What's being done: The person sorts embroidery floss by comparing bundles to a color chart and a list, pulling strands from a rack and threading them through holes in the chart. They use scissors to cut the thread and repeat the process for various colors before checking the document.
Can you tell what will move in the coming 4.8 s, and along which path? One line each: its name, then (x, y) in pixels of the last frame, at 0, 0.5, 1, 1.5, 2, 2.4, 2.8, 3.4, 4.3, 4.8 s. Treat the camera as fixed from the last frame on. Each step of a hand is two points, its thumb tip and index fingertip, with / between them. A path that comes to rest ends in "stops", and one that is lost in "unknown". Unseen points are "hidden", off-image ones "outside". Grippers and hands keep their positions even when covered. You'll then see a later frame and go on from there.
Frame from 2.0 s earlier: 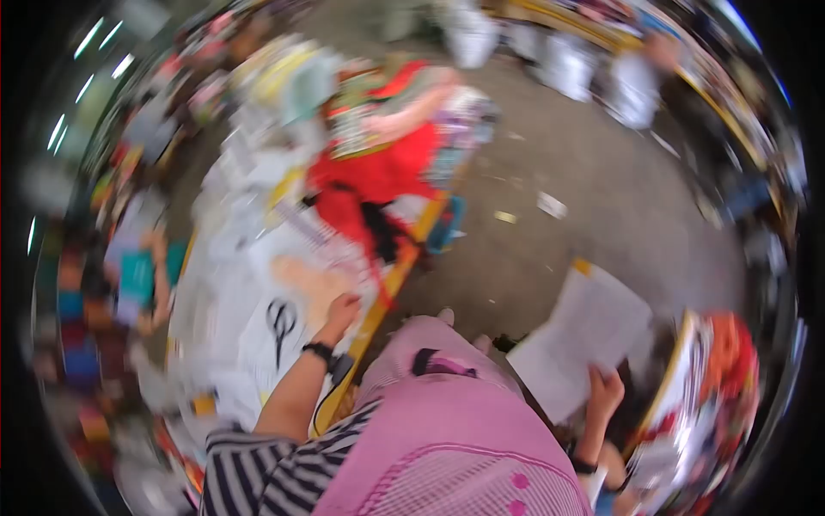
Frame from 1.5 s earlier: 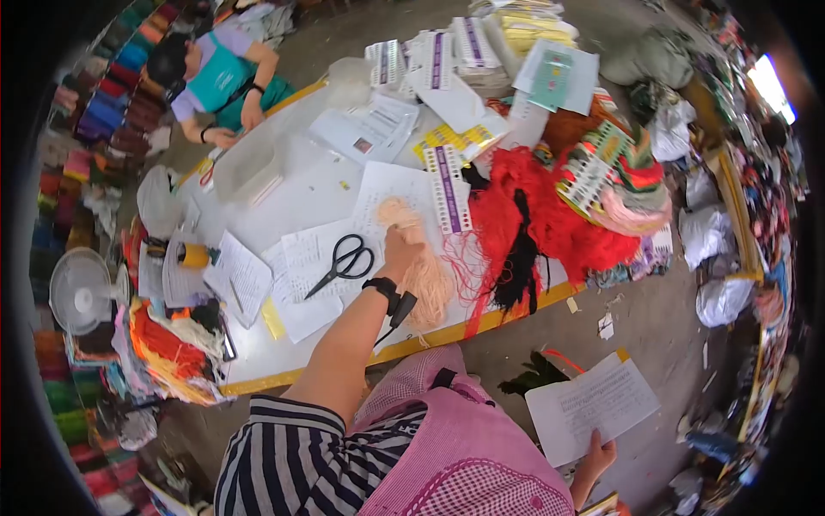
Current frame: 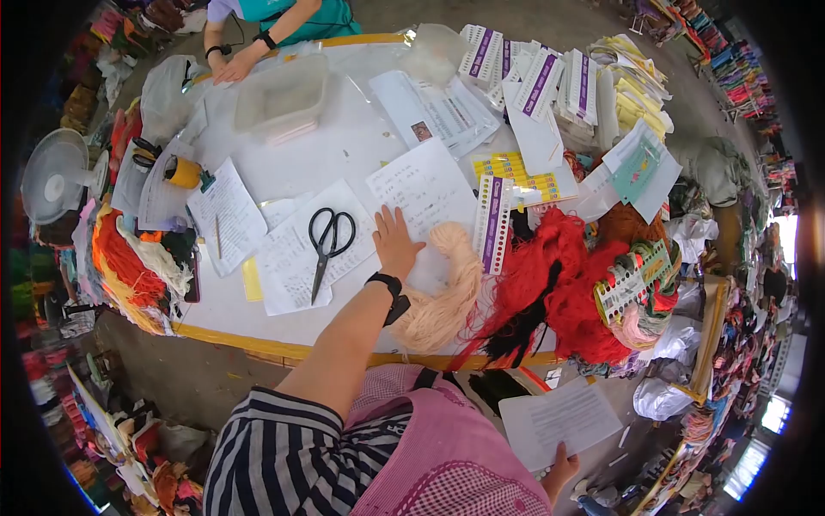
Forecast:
peach floss bundle: (445, 294) (445, 294) (445, 294) (445, 294) (437, 301) (423, 299) stops
black scissors: (326, 248) (326, 248) (323, 248) (336, 249) (336, 249) (336, 249) (336, 249) (341, 244) (348, 287) (357, 266)
left hand: (420, 244)/(396, 208) (383, 230)/(380, 193) (357, 248)/(357, 225) (383, 253)/(382, 227) (428, 266)/(434, 253) (387, 269)/(393, 245) (365, 252)/(361, 240) (349, 251)/(337, 237) (361, 295)/(370, 289) (367, 281)/(376, 274)
right hand: (561, 445)/(564, 439) (559, 447)/(561, 443) (553, 449)/(556, 444) (552, 448)/(555, 443) (553, 450)/(557, 446) (554, 445)/(557, 441) (554, 447)/(556, 444) (550, 447)/(552, 443) (549, 442)/(551, 438) (547, 447)/(549, 444)

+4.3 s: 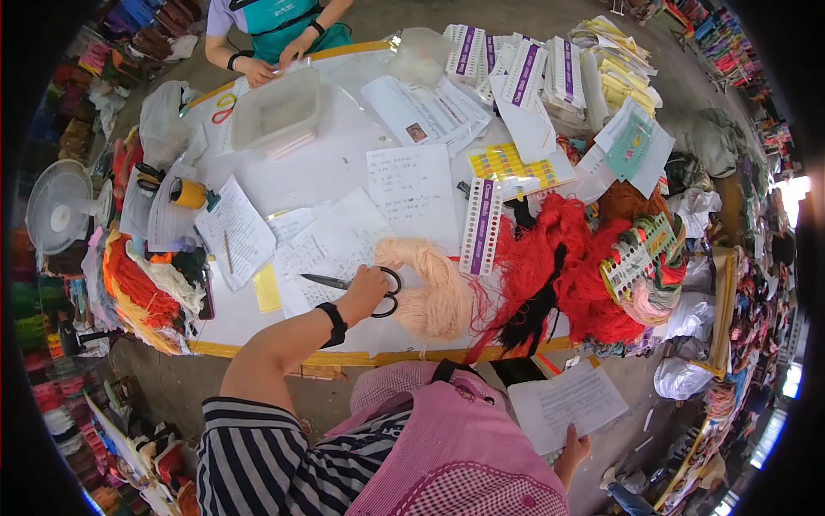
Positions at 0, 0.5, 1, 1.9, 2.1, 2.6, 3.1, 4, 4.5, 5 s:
printed list with yellow tape: (567, 405) (565, 411) (565, 412) (562, 423) stops
black scissors: (358, 288) (366, 267) (360, 266) (362, 275) stops
left hand: (372, 296)/(380, 290) (377, 282)/(385, 275) (399, 278)/(402, 262) (386, 252)/(378, 240) (384, 256)/(381, 239) (409, 264)/(419, 245) (424, 290)/(434, 277) (445, 277)/(442, 246) (413, 266)/(406, 235) (404, 284)/(390, 246)
right hand: (571, 427)/(573, 423) (569, 433)/(571, 430) (569, 434)/(569, 431) (563, 446)/(565, 442) stops

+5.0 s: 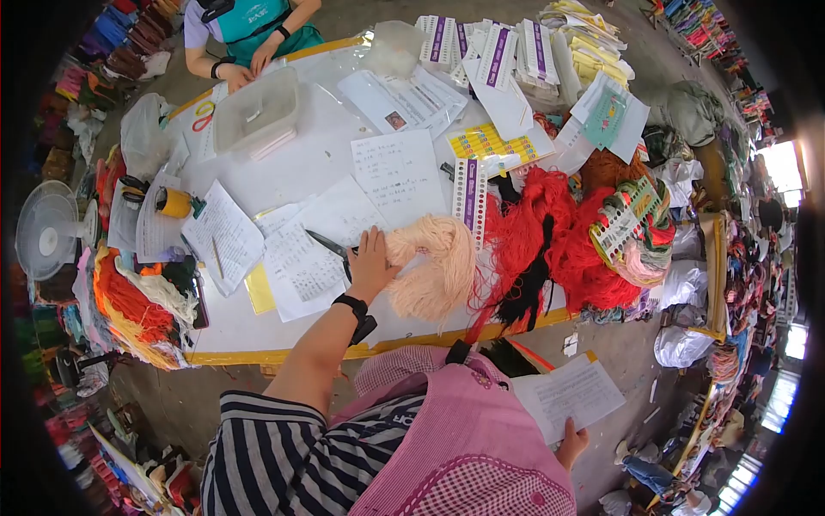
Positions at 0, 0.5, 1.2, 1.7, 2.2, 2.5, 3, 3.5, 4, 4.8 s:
left hand: (397, 269)/(379, 232) (387, 275)/(376, 238) (414, 238)/(399, 213) (414, 242)/(409, 230) (408, 251)/(413, 216) (412, 253)/(414, 212) (408, 258)/(413, 215) (412, 264)/(413, 214) stops

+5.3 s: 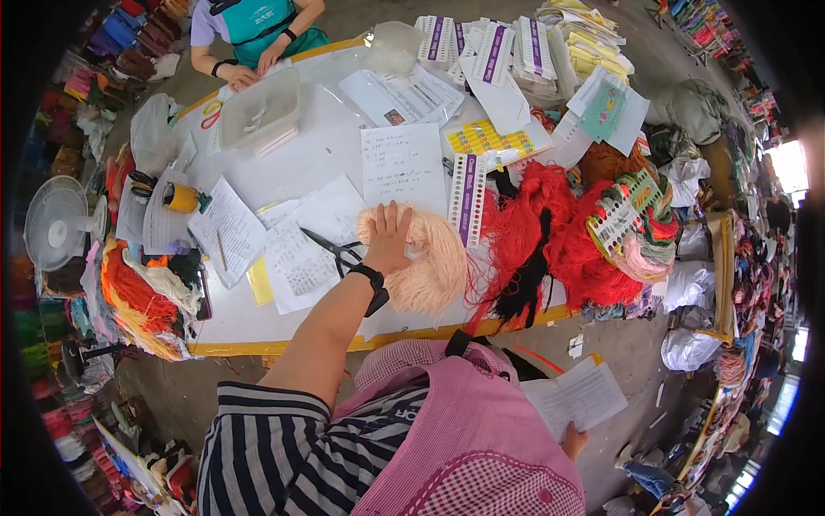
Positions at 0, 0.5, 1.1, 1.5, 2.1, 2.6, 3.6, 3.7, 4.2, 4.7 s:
printed list with yellow tape: (576, 396) (595, 404) (650, 401) (664, 421) (668, 403) (702, 396) (716, 235) (713, 224) (686, 149) (708, 75)
color chart card with green and orange floss: (528, 365) (537, 369) (576, 370) (587, 371) (601, 387) (682, 449) (740, 287) (746, 272) (762, 169) (732, 92)
left hand: (407, 260)/(408, 209) (410, 255)/(423, 225) (429, 297)/(439, 292) (448, 310)/(454, 306) (553, 333)/(556, 326) (708, 374)/(701, 374) (715, 236)/(714, 224) (713, 226)/(712, 214) (687, 167)/(683, 156) (706, 71)/(704, 66)
right hand: (571, 422)/(577, 417) (594, 422)/(598, 421) (646, 427)/(647, 424) (660, 456)/(661, 450) (671, 433)/(673, 427) (700, 417)/(701, 410) (745, 300)/(747, 293) (750, 281)/(752, 274) (767, 177)/(767, 169) (739, 99)/(737, 93)

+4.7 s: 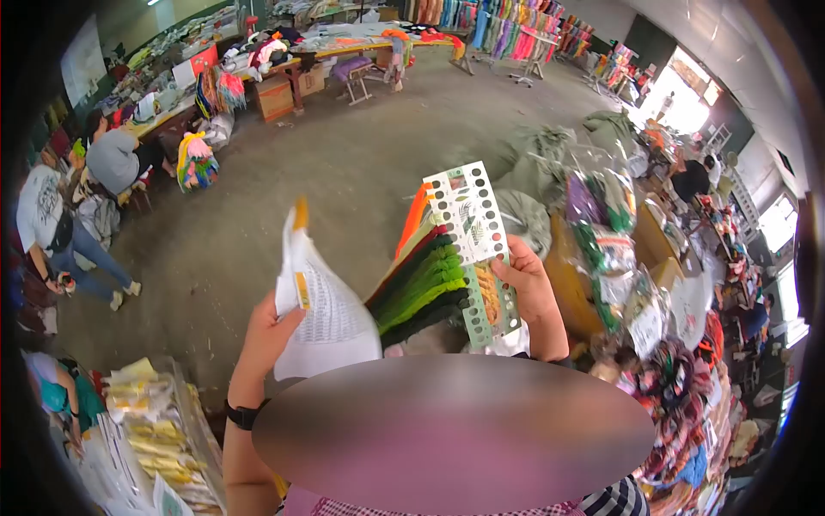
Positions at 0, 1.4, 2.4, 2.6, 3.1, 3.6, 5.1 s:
printed list with yellow tape: (320, 316) (402, 46) (462, 30) (468, 27) (482, 25) (483, 24) (438, 12)
color chart card with green and orange floss: (458, 262) (432, 78) (479, 47) (485, 44) (497, 38) (499, 36) (446, 14)
left hand: (303, 314)/(304, 292) (389, 32)/(391, 31) (453, 19)/(455, 21) (460, 16)/(461, 18) (476, 16)/(477, 17) (478, 15)/(478, 17) (437, 4)/(436, 6)
right hand: (492, 264)/(487, 236) (427, 39)/(422, 45) (474, 23)/(473, 26) (479, 22)/(478, 24) (491, 20)/(490, 21) (491, 19)/(491, 21) (450, 5)/(449, 5)

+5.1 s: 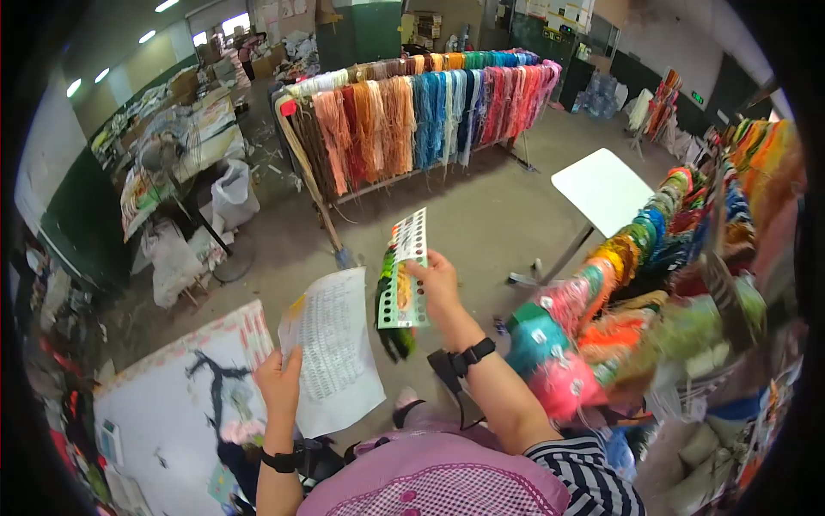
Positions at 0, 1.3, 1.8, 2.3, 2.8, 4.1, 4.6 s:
printed list with yellow tape: (331, 351) (559, 154) (594, 188) (602, 195) stops
color chart card with green and orange floss: (405, 277) (655, 146) (602, 215) (601, 221) (601, 219) (604, 222) (605, 215)
left hand: (295, 350)/(293, 357) (551, 129)/(554, 132) (610, 174)/(609, 179) (621, 175)/(627, 174) (600, 180)/(615, 186) (603, 180)/(596, 183) (597, 179)/(598, 186)
right hand: (406, 266)/(409, 255) (651, 113)/(660, 112) (607, 193)/(623, 207) (645, 275)/(648, 281) (656, 311)/(655, 320) (573, 220)/(568, 219) (618, 171)/(615, 171)

